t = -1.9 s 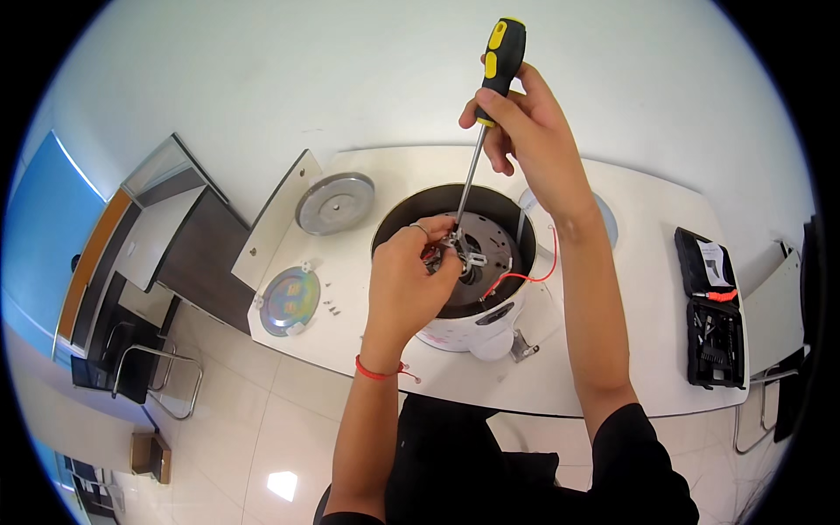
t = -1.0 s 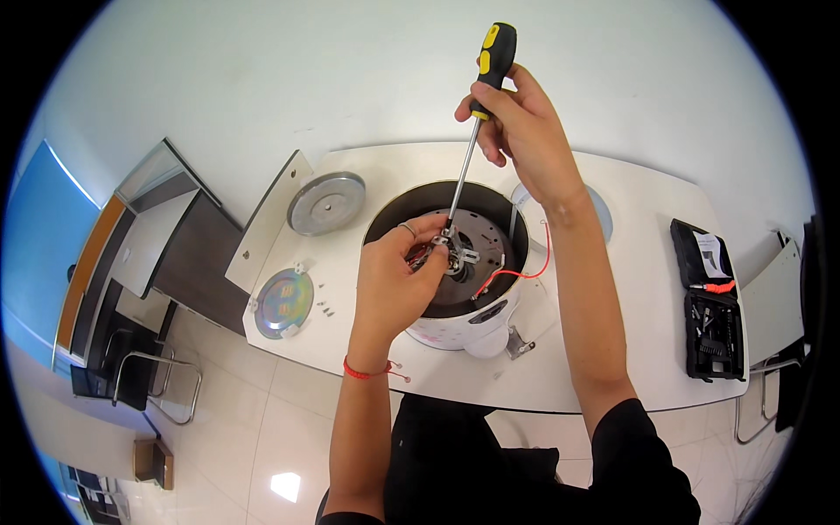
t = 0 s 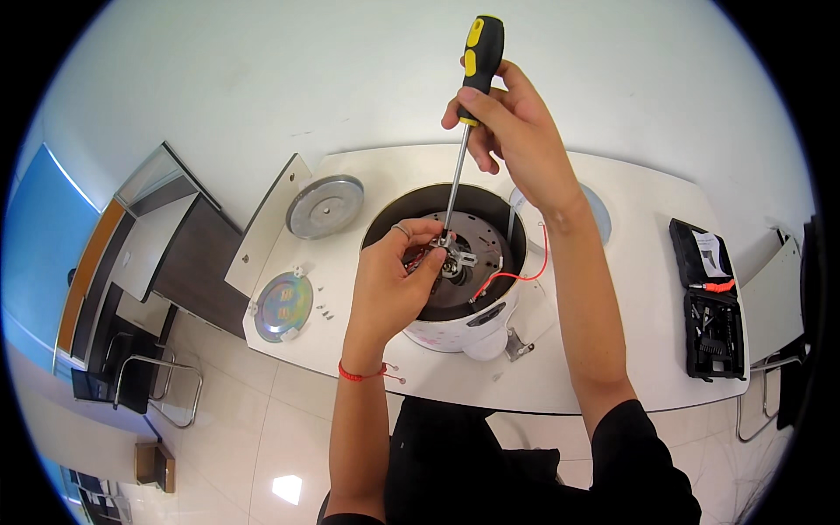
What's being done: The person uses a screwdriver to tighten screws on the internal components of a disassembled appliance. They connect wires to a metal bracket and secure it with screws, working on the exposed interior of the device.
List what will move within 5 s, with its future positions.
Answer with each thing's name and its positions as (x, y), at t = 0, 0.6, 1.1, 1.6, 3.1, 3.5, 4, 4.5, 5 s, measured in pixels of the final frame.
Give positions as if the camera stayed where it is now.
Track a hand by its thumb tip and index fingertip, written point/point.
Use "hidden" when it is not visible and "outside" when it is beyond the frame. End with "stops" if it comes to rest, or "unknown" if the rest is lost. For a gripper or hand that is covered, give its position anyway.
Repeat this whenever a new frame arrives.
black and yellow screwdriver: (469, 115) (453, 107) (449, 103) (436, 110) (401, 114) (401, 115) (392, 119) (395, 116) (405, 109)
left hand: (437, 250)/(438, 230) (440, 250)/(438, 230) (442, 251)/(439, 229) (440, 251)/(437, 229) (430, 234)/(432, 230) (429, 236)/(436, 233) (430, 233)/(434, 229) (433, 231)/(440, 229) (421, 246)/(429, 227)
right hand: (465, 88)/(460, 73) (439, 115)/(435, 57) (438, 115)/(435, 55) (420, 129)/(411, 86) (390, 139)/(397, 141) (378, 150)/(383, 124) (387, 132)/(377, 131) (374, 135)/(374, 113) (397, 130)/(377, 106)

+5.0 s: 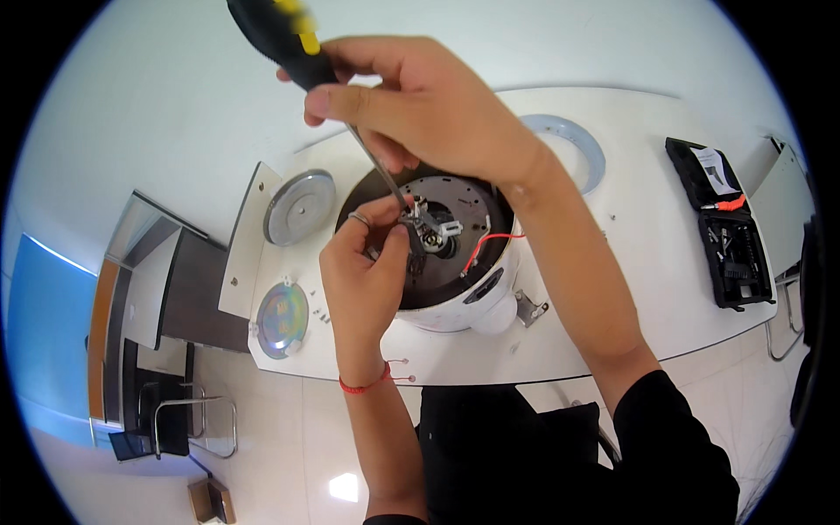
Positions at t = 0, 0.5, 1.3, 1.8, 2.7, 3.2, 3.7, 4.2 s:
black and yellow screwdriver: (319, 81) (370, 158) (390, 177) (401, 187) hidden hidden hidden (399, 196)
left hand: (395, 226)/(399, 203) (416, 229)/(397, 201) (414, 222)/(384, 198) (416, 221)/(379, 196) (422, 222)/(387, 204) (420, 223)/(386, 202) (433, 231)/(401, 197) (415, 226)/(387, 194)
right hand: (313, 107)/(290, 89) (277, 108)/(313, 89) unknown

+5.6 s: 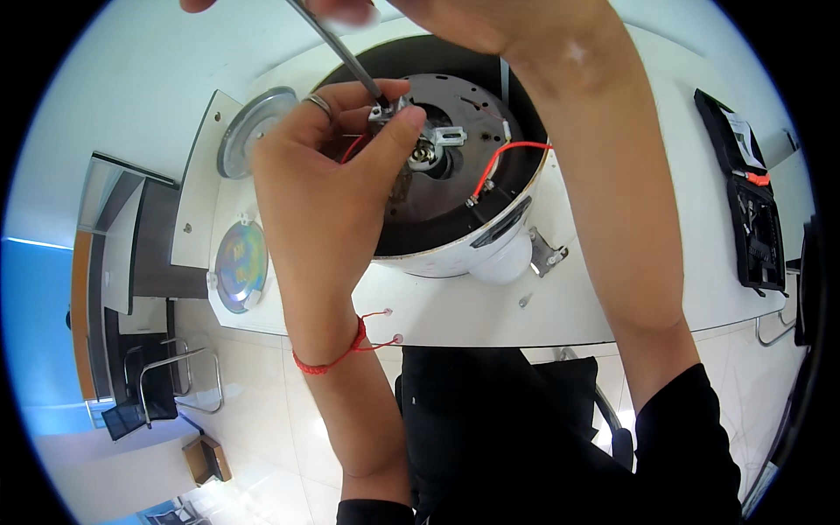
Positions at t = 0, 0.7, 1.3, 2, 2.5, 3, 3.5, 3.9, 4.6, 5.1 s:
black and yellow screwdriver: (325, 35) (301, 54) (294, 49) (264, 17) outside outside outside outside outside outside
metal switch bracket with lever: (409, 123) (391, 137) (394, 135) (393, 133) (399, 145) (403, 138) stops
left hand: (400, 124)/(381, 103) (391, 128)/(377, 110) (392, 128)/(375, 110) (401, 131)/(381, 117) (407, 139)/(382, 120) (417, 130)/(398, 121) stops

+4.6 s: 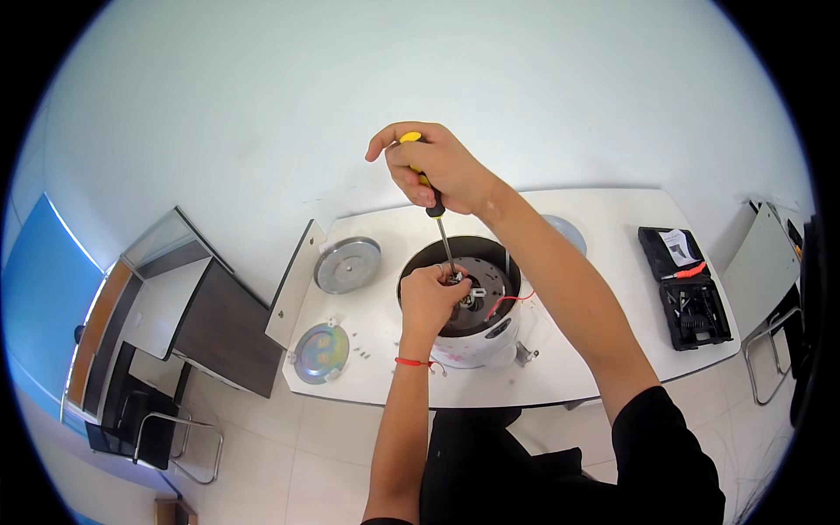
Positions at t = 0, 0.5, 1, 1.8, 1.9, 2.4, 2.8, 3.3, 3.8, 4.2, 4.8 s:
black and yellow screwdriver: (434, 207) (434, 216) (453, 207) (448, 214) (436, 216) (446, 209) (443, 212) (447, 212) (457, 209) (448, 209) (445, 209)
right hand: (394, 161)/(371, 161) (396, 167)/(385, 178) (414, 142)/(397, 138) (411, 158)/(409, 154) (413, 182)/(385, 173) (415, 167)/(422, 141) (421, 172)/(400, 146) (422, 180)/(402, 144) (438, 173)/(412, 129) (431, 174)/(404, 141) (427, 178)/(405, 146)

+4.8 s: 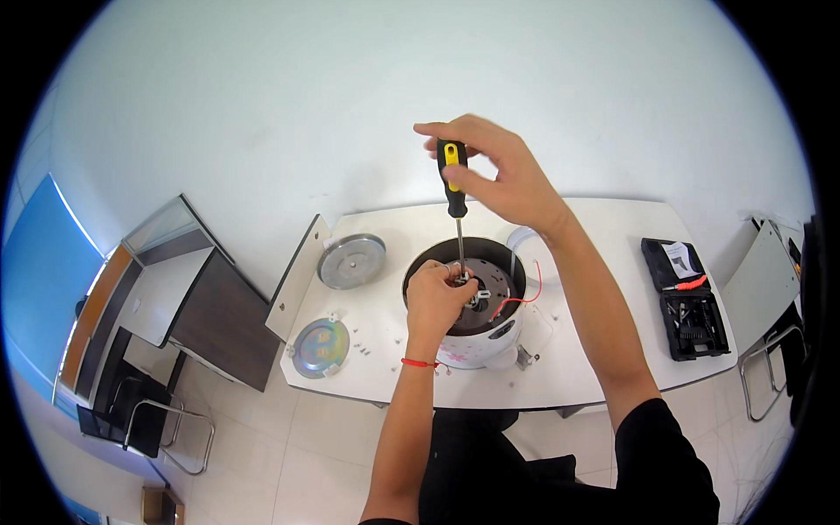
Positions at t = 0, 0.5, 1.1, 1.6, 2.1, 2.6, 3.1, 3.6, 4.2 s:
black and yellow screwdriver: (457, 206) (459, 214) (455, 211) (451, 208) (451, 207) (487, 184) (538, 205) (586, 215) (612, 241)
right hand: (440, 175)/(421, 141) (445, 182)/(421, 151) (435, 176)/(418, 142) (437, 181)/(406, 138) (425, 175)/(436, 141) (471, 133)/(487, 111) (528, 151)/(548, 122) (594, 155)/(604, 126) (626, 189)/(639, 153)

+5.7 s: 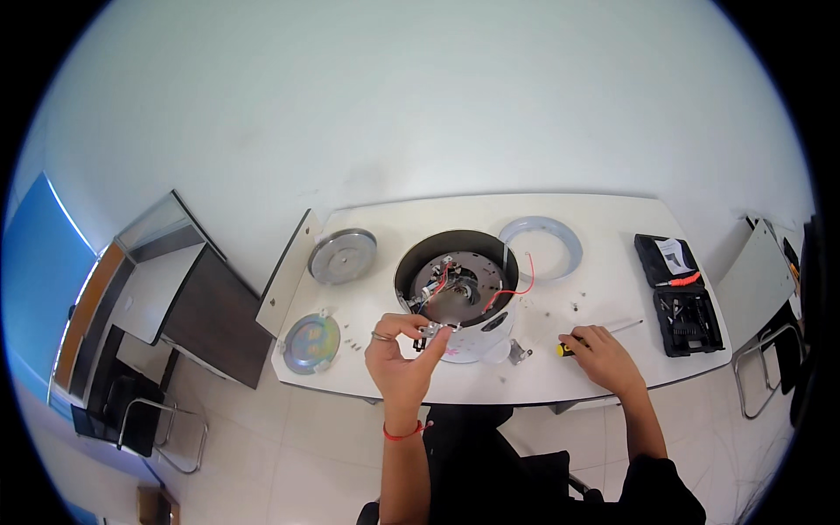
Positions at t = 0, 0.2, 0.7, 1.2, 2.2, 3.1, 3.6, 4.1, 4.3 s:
metal switch bracket with lever: (434, 333) (441, 340) (441, 348) (459, 277) (451, 277) (451, 283) (459, 280) stops
left hand: (448, 331)/(418, 337) (460, 339)/(429, 333) (448, 339)/(431, 327) (461, 263)/(449, 254) (460, 279)/(441, 269) (458, 286)/(439, 282) (462, 279)/(448, 269) stops
right hand: (580, 355)/(565, 338) (585, 355)/(570, 338) (585, 353)/(572, 333) (584, 353)/(577, 326) stops

